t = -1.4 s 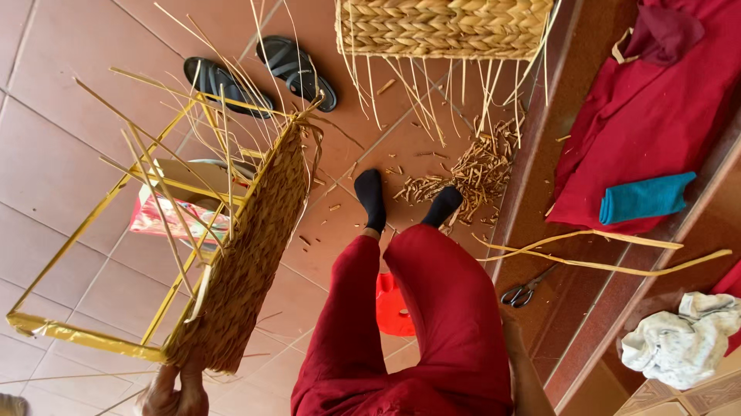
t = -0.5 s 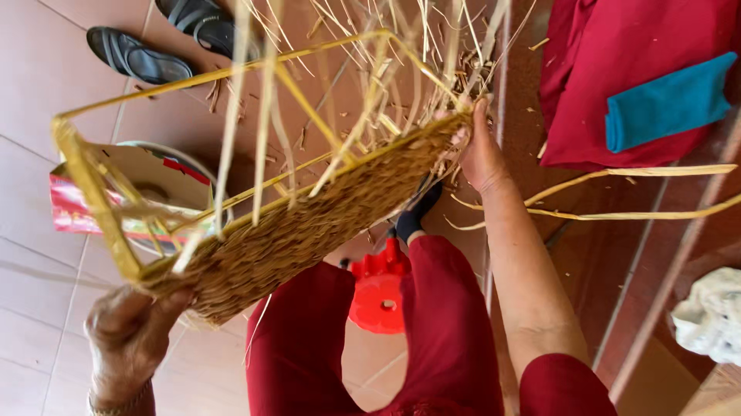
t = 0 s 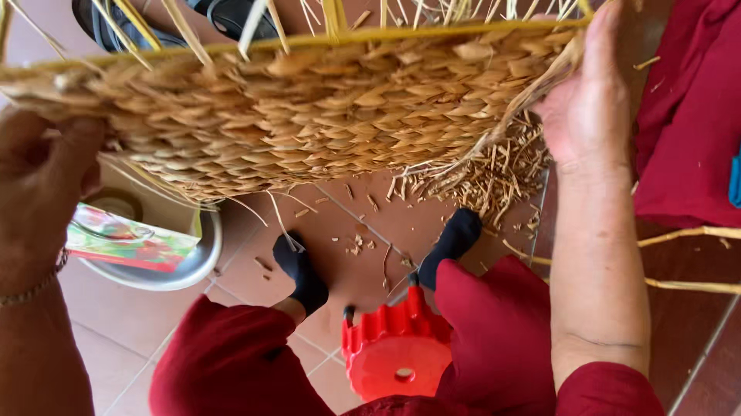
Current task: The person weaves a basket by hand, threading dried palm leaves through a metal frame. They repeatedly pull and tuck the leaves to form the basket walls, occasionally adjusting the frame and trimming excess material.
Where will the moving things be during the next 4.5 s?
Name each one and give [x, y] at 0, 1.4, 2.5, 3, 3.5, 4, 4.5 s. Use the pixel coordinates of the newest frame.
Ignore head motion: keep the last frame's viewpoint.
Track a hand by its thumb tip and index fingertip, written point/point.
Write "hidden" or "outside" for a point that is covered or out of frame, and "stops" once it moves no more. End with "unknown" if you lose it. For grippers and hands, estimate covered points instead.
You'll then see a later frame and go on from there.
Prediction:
yellow metal basket frame with woven base: [301, 87] [305, 173] [436, 172] [441, 182] [413, 193] [389, 117] [392, 107]
left hand: [98, 122]/[106, 114] [103, 324]/[90, 279] [270, 305]/[265, 286] [266, 353]/[279, 319] [267, 305]/[277, 260] [197, 204]/[219, 172] [223, 158]/[239, 148]
right hand: [617, 22]/[562, 15] outside/[643, 343] [654, 279]/[667, 212] [638, 292]/[668, 229] [578, 247]/[580, 201] [650, 189]/[619, 132] [547, 217]/[560, 196]

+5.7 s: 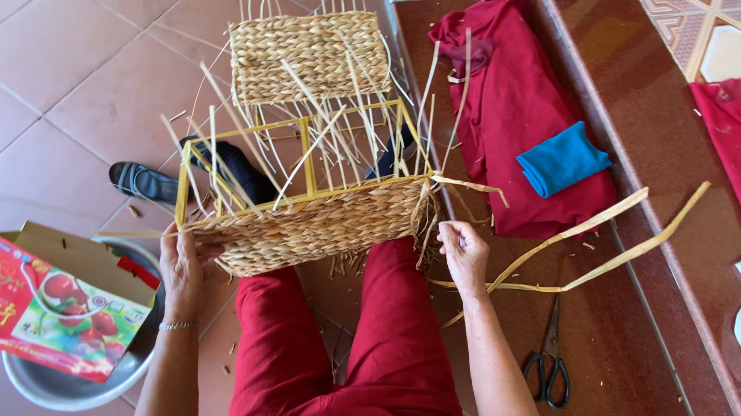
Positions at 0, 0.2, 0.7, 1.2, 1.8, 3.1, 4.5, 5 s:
left hand: [185, 227]/[186, 218] [194, 256]/[162, 246] [365, 228]/[370, 217] [381, 200]/[385, 179] [378, 200]/[387, 182] [403, 200]/[408, 187] [420, 148]/[423, 142] [440, 147]/[437, 103]
right hand: [441, 227]/[439, 225] [439, 216]/[442, 212] [430, 238]/[429, 240] [450, 202]/[448, 193] [429, 193]/[429, 193] [455, 195]/[455, 200] [427, 206]/[431, 203] [430, 196]/[439, 187]

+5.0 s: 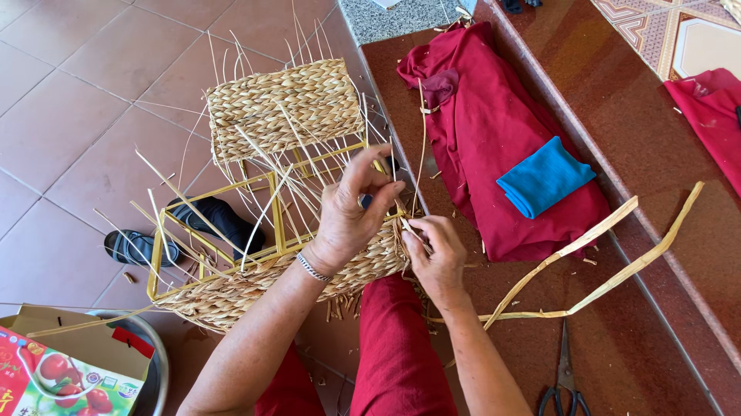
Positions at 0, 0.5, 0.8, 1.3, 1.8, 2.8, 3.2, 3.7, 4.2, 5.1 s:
left hand: [399, 188]/[386, 148] [431, 172]/[438, 155] [427, 174]/[431, 159] [394, 207]/[395, 203] [390, 211]/[389, 201] [395, 212]/[391, 212] [397, 215]/[393, 213] [395, 217]/[391, 217] [391, 219]/[396, 204] [392, 223]/[394, 218]
right hand: [407, 232]/[415, 222] [391, 224]/[414, 212] [392, 224]/[409, 215] [395, 225]/[407, 217] [396, 226]/[408, 217] [395, 226]/[417, 215] [394, 226]/[399, 221] [386, 229]/[398, 227] [411, 287]/[416, 288] [415, 246]/[382, 250]

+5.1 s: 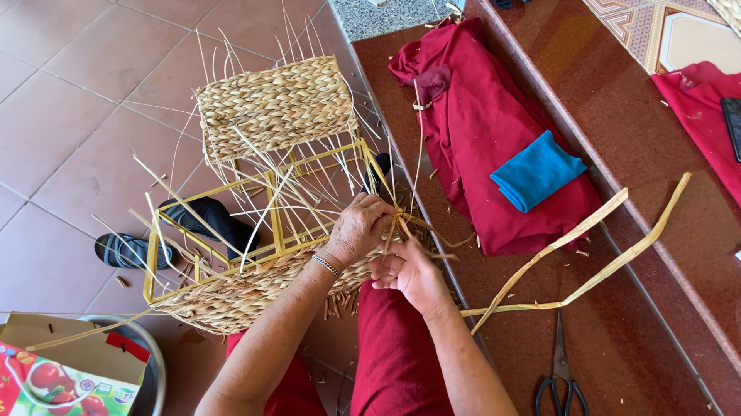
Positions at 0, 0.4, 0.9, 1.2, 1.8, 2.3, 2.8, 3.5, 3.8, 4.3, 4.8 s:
left hand: [388, 218]/[390, 214] [393, 221]/[395, 213] [399, 207]/[394, 209] [391, 197]/[387, 201] [380, 150]/[369, 96] [390, 171]/[386, 165] [391, 211]/[391, 206] [391, 210]/[388, 201] [391, 211]/[382, 211] [391, 212]/[389, 201] [389, 224]/[391, 215]
right hand: [411, 241]/[379, 246] [431, 246]/[423, 254] [422, 225]/[411, 221] [401, 225]/[402, 220] [389, 227]/[401, 216] [387, 225]/[398, 212] [387, 224]/[400, 211] [388, 223]/[406, 213] [384, 227]/[397, 220] [411, 258]/[416, 260] [407, 311]/[412, 314]

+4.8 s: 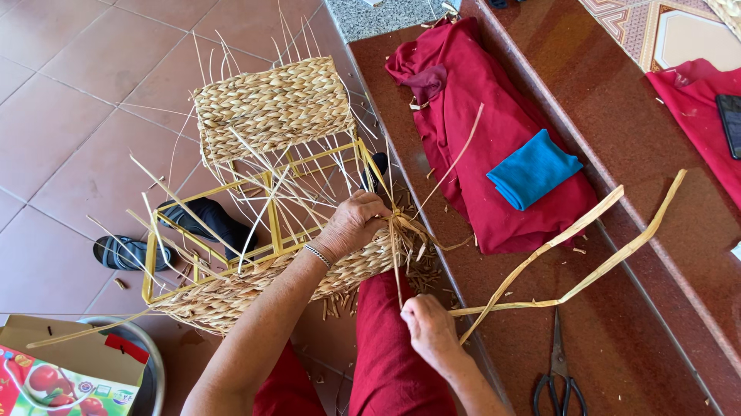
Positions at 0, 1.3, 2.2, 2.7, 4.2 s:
left hand: [385, 223]/[387, 214] [374, 177]/[391, 145] [382, 214]/[386, 209] [386, 206]/[388, 198] [383, 205]/[376, 211]
right hand: [405, 310]/[410, 313] [386, 223]/[402, 214] [384, 224]/[401, 214] [386, 224]/[401, 218] [381, 223]/[390, 219]

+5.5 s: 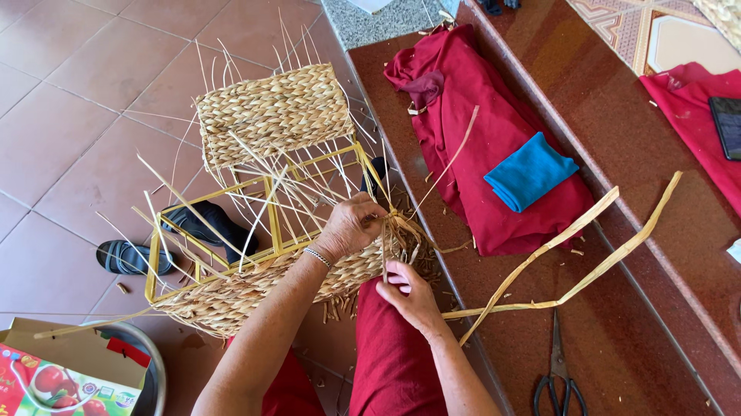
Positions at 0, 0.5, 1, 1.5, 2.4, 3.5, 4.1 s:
left hand: [373, 221]/[380, 214] [363, 218]/[357, 219] [379, 227]/[374, 217] [364, 208]/[366, 198] [356, 170]/[361, 161] [374, 212]/[373, 207] [373, 216]/[375, 212]
right hand: [381, 287]/[387, 270] [380, 256]/[381, 258] [402, 215]/[390, 214] [377, 221]/[381, 212] [381, 216]/[386, 209] [374, 226]/[395, 205] [375, 225]/[401, 209]

